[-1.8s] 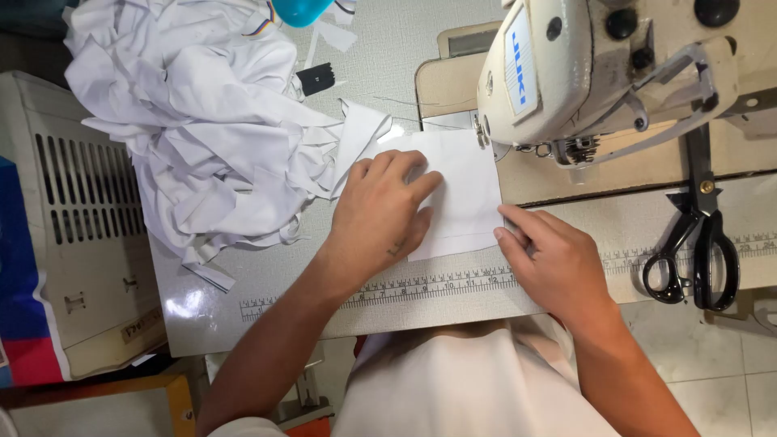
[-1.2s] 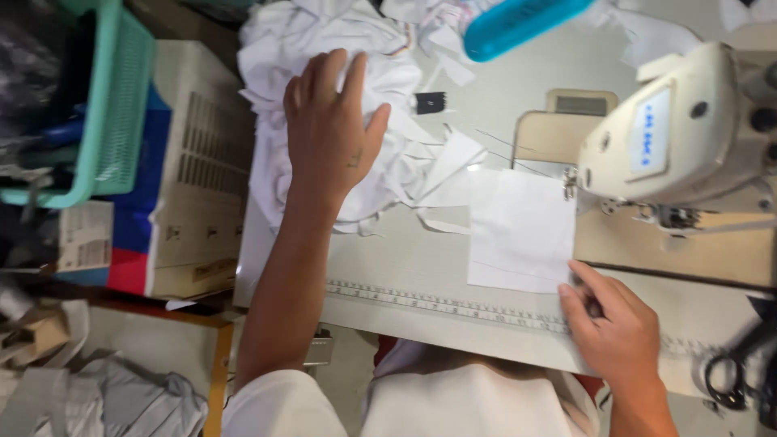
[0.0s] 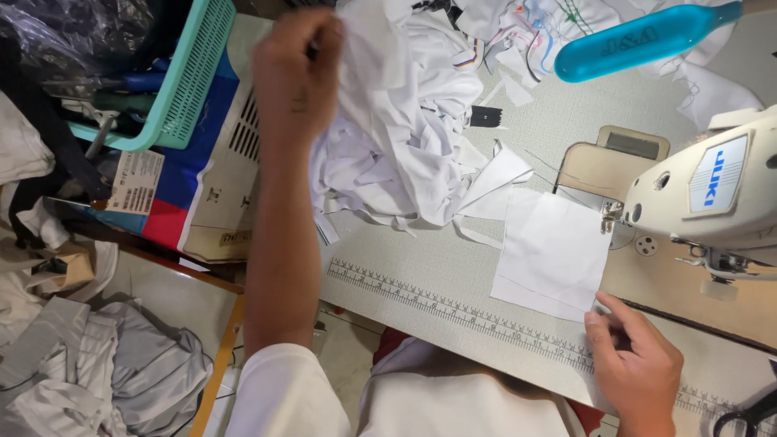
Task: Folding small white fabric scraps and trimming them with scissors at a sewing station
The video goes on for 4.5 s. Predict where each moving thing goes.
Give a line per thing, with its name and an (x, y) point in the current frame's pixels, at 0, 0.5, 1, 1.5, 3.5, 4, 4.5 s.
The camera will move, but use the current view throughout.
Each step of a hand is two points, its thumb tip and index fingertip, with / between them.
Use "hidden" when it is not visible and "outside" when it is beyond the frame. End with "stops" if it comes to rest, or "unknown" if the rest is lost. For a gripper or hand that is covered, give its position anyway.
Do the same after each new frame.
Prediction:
pile of white fabric scraps: (395, 115) (399, 118) (404, 120) hidden hidden hidden (394, 137)
left hand: (335, 25)/(340, 19) (381, 52)/(386, 53) (402, 37)/(376, 58) unknown

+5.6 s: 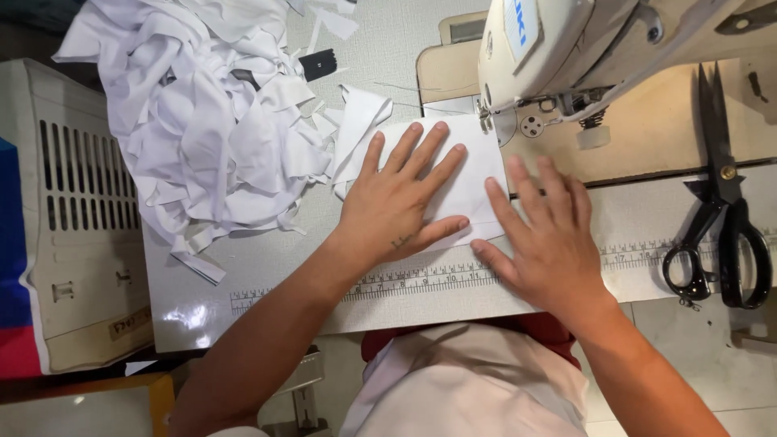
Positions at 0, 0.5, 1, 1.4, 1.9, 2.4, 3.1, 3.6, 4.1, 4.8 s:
square white fabric piece: (443, 182) (443, 181) (443, 175) (442, 162) (441, 148) (438, 143) (437, 124) (436, 116) (435, 111) (431, 93)
left hand: (470, 223)/(463, 149) (466, 225)/(461, 149) (470, 218)/(469, 153) (462, 208)/(464, 165) (469, 219)/(470, 168) (468, 218)/(473, 170) (467, 220)/(466, 160) (466, 208)/(461, 148) (466, 206)/(460, 143) (453, 179)/(441, 121)
right hand: (471, 242)/(486, 182) (472, 249)/(481, 187) (472, 248)/(483, 186) (470, 240)/(486, 180) (465, 233)/(482, 168) (464, 232)/(484, 168) (465, 229)/(486, 165) (465, 219)/(487, 157) (462, 214)/(485, 152) (468, 206)/(493, 143)

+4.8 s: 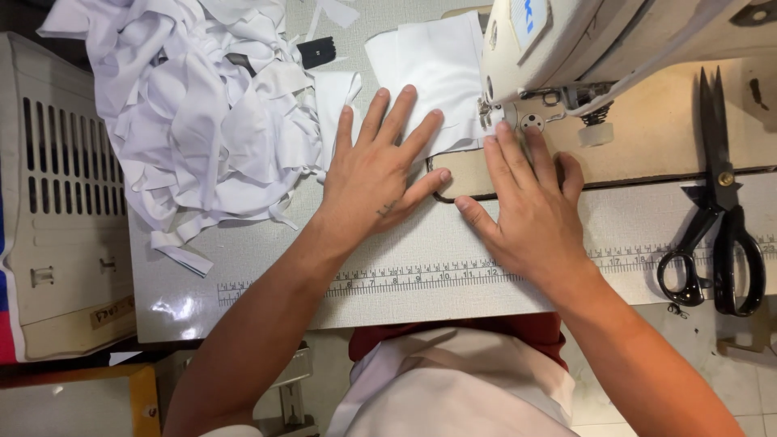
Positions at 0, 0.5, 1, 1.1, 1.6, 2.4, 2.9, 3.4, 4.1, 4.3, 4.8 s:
square white fabric piece: (429, 85) (419, 99) (422, 129) (424, 138) (435, 161) stops
left hand: (448, 173)/(438, 113) (451, 189)/(427, 138) (452, 204)/(439, 160) (441, 191)/(410, 181) (432, 191)/(414, 186) (440, 198)/(432, 141) (428, 190)/(418, 132) (399, 137)/(390, 109) (397, 134)/(395, 87) (389, 136)/(402, 117) (398, 161)/(404, 125)
right hand: (462, 201)/(489, 138) (463, 206)/(480, 154) (444, 233)/(451, 172) (444, 233)/(452, 177) (450, 229)/(470, 179) (452, 248)/(471, 182) stops

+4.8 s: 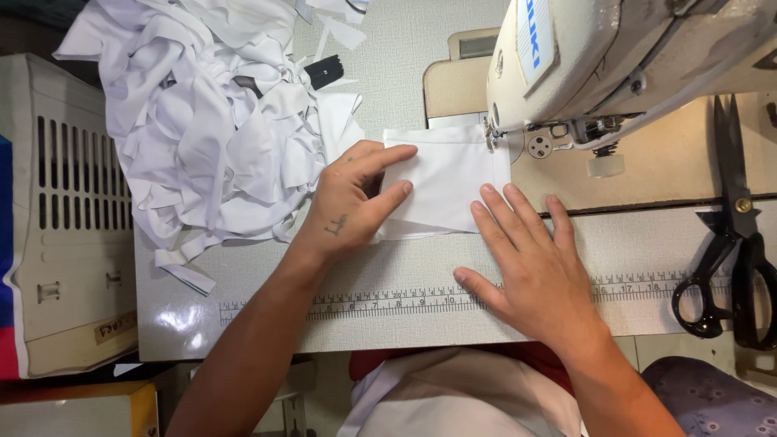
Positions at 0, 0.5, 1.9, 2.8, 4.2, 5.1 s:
square white fabric piece: (443, 182) (442, 183) (443, 182) (441, 172) (439, 141) (436, 133)
left hand: (407, 186)/(413, 151) (403, 197)/(401, 150) (395, 207)/(397, 149) (399, 197)/(396, 141) (399, 157)/(397, 105) (398, 155)/(394, 102)
right hand: (457, 272)/(476, 206) (457, 271)/(475, 205) (456, 272)/(474, 204) (458, 272)/(479, 195) (437, 245)/(477, 167) (439, 242)/(474, 164)

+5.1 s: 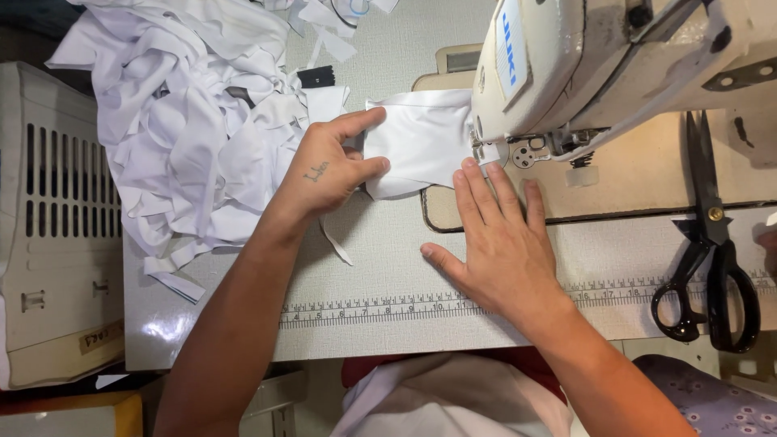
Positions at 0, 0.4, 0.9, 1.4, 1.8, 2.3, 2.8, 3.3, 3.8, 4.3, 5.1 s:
square white fabric piece: (422, 143) (423, 139) (423, 133) (422, 133) (423, 132) (421, 132) (421, 180) (415, 171) (412, 169) (408, 163) (410, 162)
left hand: (385, 164)/(382, 113) (384, 165)/(383, 113) (378, 158)/(388, 112) (422, 173)/(413, 120) (419, 173)/(409, 121) (426, 165)/(428, 106) (424, 188)/(431, 156) (409, 179)/(428, 156) (407, 123)/(394, 86) (400, 88)/(400, 100) (399, 93)/(397, 108)
right hand: (425, 249)/(458, 173) (424, 247)/(456, 171) (427, 251)/(449, 181) (429, 252)/(449, 183) (430, 253)/(449, 185) (430, 253)/(447, 185) (431, 260)/(445, 198) (438, 260)/(444, 206) (440, 260)/(446, 208) (432, 267)/(439, 202) (414, 282)/(422, 215)

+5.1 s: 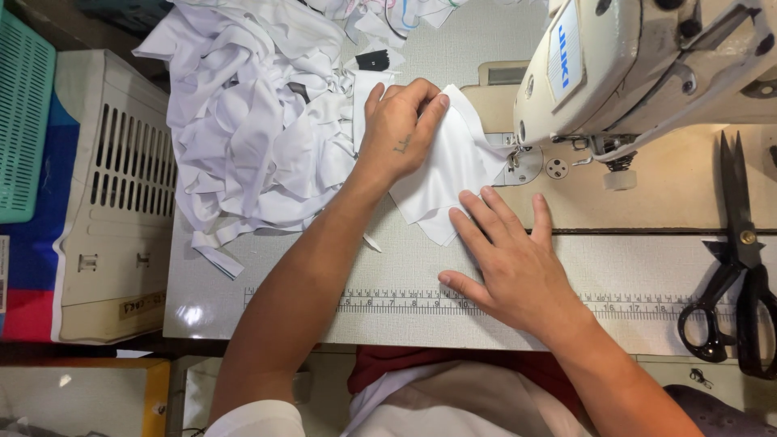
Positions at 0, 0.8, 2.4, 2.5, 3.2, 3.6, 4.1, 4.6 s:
square white fabric piece: (447, 164) (399, 126) (399, 125) (400, 121) stops
black tailor's scissors: (744, 251) (744, 251) (683, 318) (667, 310) (473, 217) (470, 196) (470, 209) (458, 184)
left hand: (443, 98)/(439, 113) (361, 61)/(364, 77) (370, 70)/(367, 84) (371, 67)/(369, 80) (372, 65)/(370, 79) (368, 63)/(371, 75) (368, 62)/(367, 73) (366, 60)/(371, 69)
right hand: (442, 278)/(454, 214) (447, 279)/(454, 218) (702, 365)/(699, 337) unknown

